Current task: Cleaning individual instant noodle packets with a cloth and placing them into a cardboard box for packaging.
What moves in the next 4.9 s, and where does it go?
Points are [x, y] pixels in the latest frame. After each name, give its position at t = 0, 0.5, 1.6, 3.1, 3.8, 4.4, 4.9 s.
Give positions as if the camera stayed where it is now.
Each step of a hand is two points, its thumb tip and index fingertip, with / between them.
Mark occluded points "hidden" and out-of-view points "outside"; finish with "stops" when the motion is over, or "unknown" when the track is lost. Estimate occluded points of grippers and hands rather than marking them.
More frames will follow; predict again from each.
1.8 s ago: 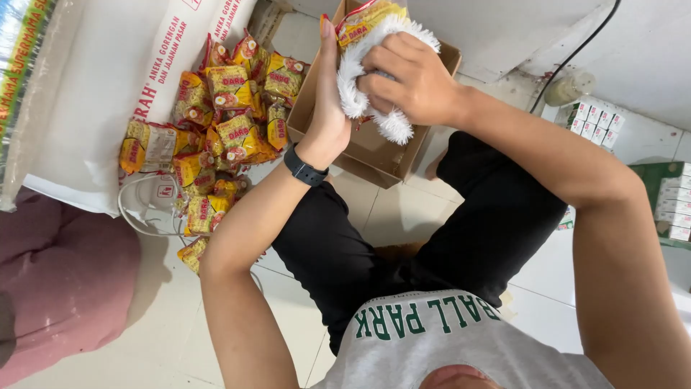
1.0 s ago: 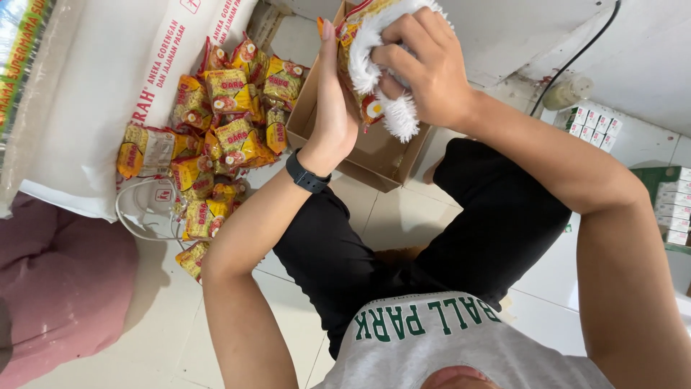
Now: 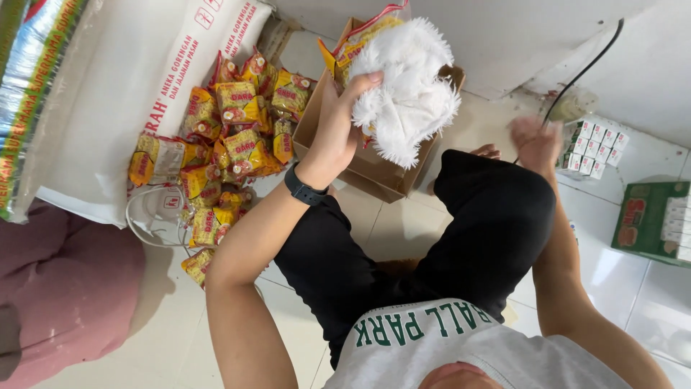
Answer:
yellow instant noodle packet: [358, 54] [370, 77] [344, 82] [369, 57] [377, 64] [385, 82] [361, 103]
fluffy white cloth: [403, 89] [416, 94] [371, 67] [388, 61] [386, 70] [374, 86] [372, 96]
left hand: [375, 78]/[364, 48] [384, 81]/[375, 61] [310, 65]/[348, 45] [350, 55]/[366, 60] [347, 62]/[373, 43] [345, 72]/[371, 55] [336, 85]/[354, 78]
right hand: [560, 120]/[531, 118] [462, 71]/[453, 41] [399, 90]/[357, 71] [403, 62]/[397, 73] [381, 92]/[393, 69] [375, 111]/[381, 85] [372, 117]/[373, 96]

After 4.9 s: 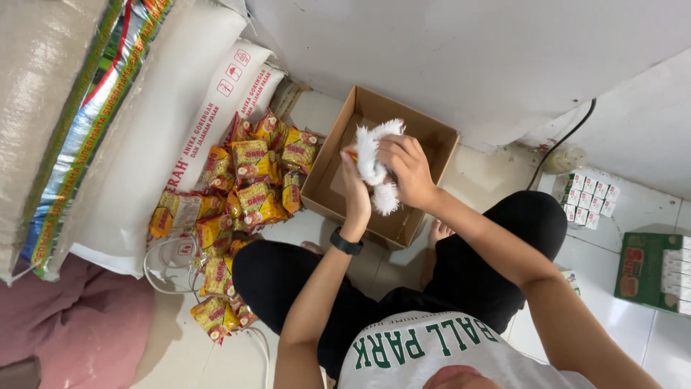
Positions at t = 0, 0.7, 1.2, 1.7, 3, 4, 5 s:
yellow instant noodle packet: [367, 165] [371, 170] [370, 170] [370, 167] [371, 163] [359, 164] [343, 150]
fluffy white cloth: [377, 160] [369, 166] [377, 160] [379, 151] [387, 145] [373, 145] [363, 151]
left hand: [344, 152]/[361, 141] [345, 160]/[363, 153] [350, 153]/[351, 146] [347, 146]/[346, 142] [352, 142]/[361, 139] [336, 145]/[335, 144] [313, 131]/[324, 133]
right hand: [377, 180]/[378, 158] [372, 182]/[365, 166] [384, 181]/[376, 156] [379, 163]/[378, 145] [387, 147]/[391, 137] [379, 152]/[372, 142] [372, 164]/[357, 150]

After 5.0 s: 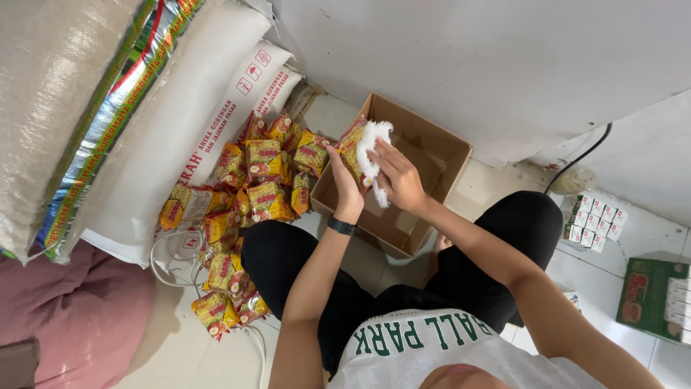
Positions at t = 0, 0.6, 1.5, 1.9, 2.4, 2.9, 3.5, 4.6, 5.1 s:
yellow instant noodle packet: [354, 151] [360, 152] [361, 156] [362, 156] [363, 156] [361, 161] [359, 165] [355, 158] [361, 160]
fluffy white cloth: [373, 155] [367, 170] [358, 170] [356, 169] [357, 167] [368, 159] [370, 153] [367, 155] [363, 157]
left hand: [328, 130]/[336, 134] [327, 137]/[345, 142] [321, 143]/[353, 142] [324, 145]/[356, 141] [323, 145]/[353, 143] [340, 137]/[359, 158] [330, 137]/[349, 143] [335, 144]/[335, 152] [336, 135]/[337, 143]
right hand: [380, 168]/[367, 153] [372, 185]/[358, 177] [367, 188]/[353, 182] [366, 189]/[353, 182] [362, 183]/[352, 174] [376, 172]/[363, 160] [382, 160]/[368, 147] [376, 167]/[363, 153] [372, 172]/[360, 160]

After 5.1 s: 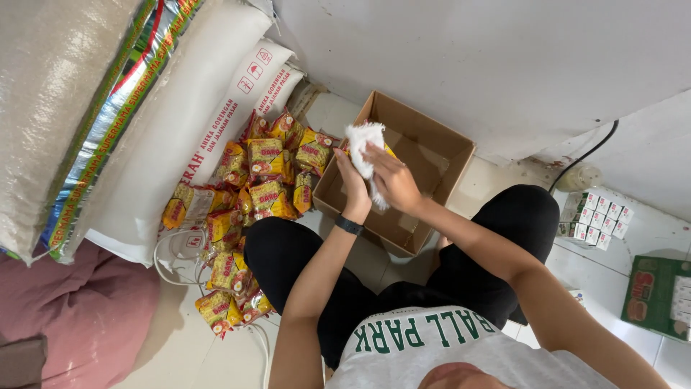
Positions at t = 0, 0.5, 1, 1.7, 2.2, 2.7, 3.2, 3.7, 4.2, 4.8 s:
yellow instant noodle packet: [365, 158] [371, 156] [370, 155] [357, 156] [354, 155] [355, 153] [353, 149] [364, 143] [375, 149] [374, 162]
fluffy white cloth: [366, 155] [365, 156] [360, 159] [370, 150] [370, 151] [370, 150] [367, 149] [369, 152] [366, 155] [386, 144]
left hand: [340, 133]/[340, 140] [337, 135]/[344, 139] [336, 129]/[346, 139] [324, 142]/[343, 144] [326, 135]/[347, 135] [330, 136]/[346, 137] [329, 144]/[334, 145] [337, 140]/[336, 138] [348, 138]/[345, 133] [353, 147]/[349, 144]
right hand: [376, 170]/[363, 157] [375, 175]/[362, 163] [372, 177]/[358, 167] [385, 162]/[368, 150] [382, 165]/[367, 156] [379, 164]/[367, 153] [376, 167]/[364, 158] [378, 171]/[364, 160] [373, 174]/[359, 165] [405, 147]/[384, 141]

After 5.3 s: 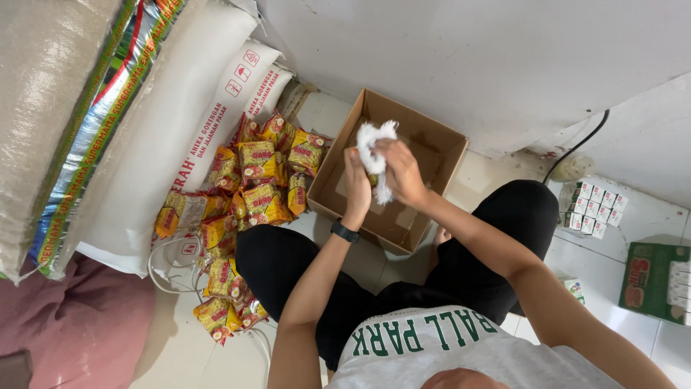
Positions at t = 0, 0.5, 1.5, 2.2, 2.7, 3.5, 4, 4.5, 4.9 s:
yellow instant noodle packet: [373, 166] [376, 163] [377, 161] [364, 161] [374, 160] [346, 157] [346, 154] [351, 156] [342, 156]
fluffy white cloth: [375, 151] [372, 159] [371, 157] [370, 153] [364, 160] [365, 157] [361, 158] [354, 163] [360, 156]
left hand: [353, 152]/[361, 144] [354, 155]/[368, 149] [355, 153]/[369, 148] [345, 148]/[343, 145] [341, 155]/[343, 150] [326, 151]/[327, 150] [322, 156]/[332, 150] [320, 161]/[339, 151] [320, 162]/[340, 156]
right hand: [388, 153]/[370, 149] [385, 157]/[368, 155] [384, 160]/[367, 155] [374, 166]/[364, 147] [374, 174]/[357, 159] [378, 174]/[362, 159] [371, 179]/[359, 170] [364, 186]/[353, 177] [371, 176]/[359, 170]

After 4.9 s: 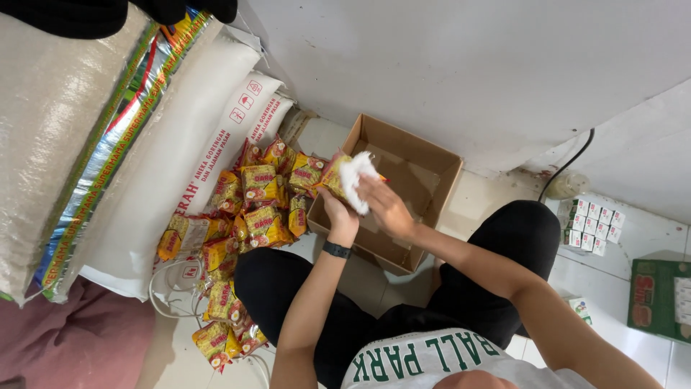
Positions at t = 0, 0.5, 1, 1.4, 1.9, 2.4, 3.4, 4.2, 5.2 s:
yellow instant noodle packet: [340, 178] [353, 182] [341, 184] [336, 184] [336, 182] [336, 184] [337, 183] stops
fluffy white cloth: [357, 178] [344, 191] [347, 187] [355, 178] [353, 178] [353, 180] [351, 183] [356, 174] [357, 173]
right hand: [368, 197]/[356, 191] [358, 207]/[347, 203] [364, 206]/[348, 201] [370, 193]/[356, 186] [365, 195]/[355, 189] [364, 199]/[355, 191] [359, 202]/[353, 198] [371, 192]/[357, 185] [373, 191]/[360, 184]

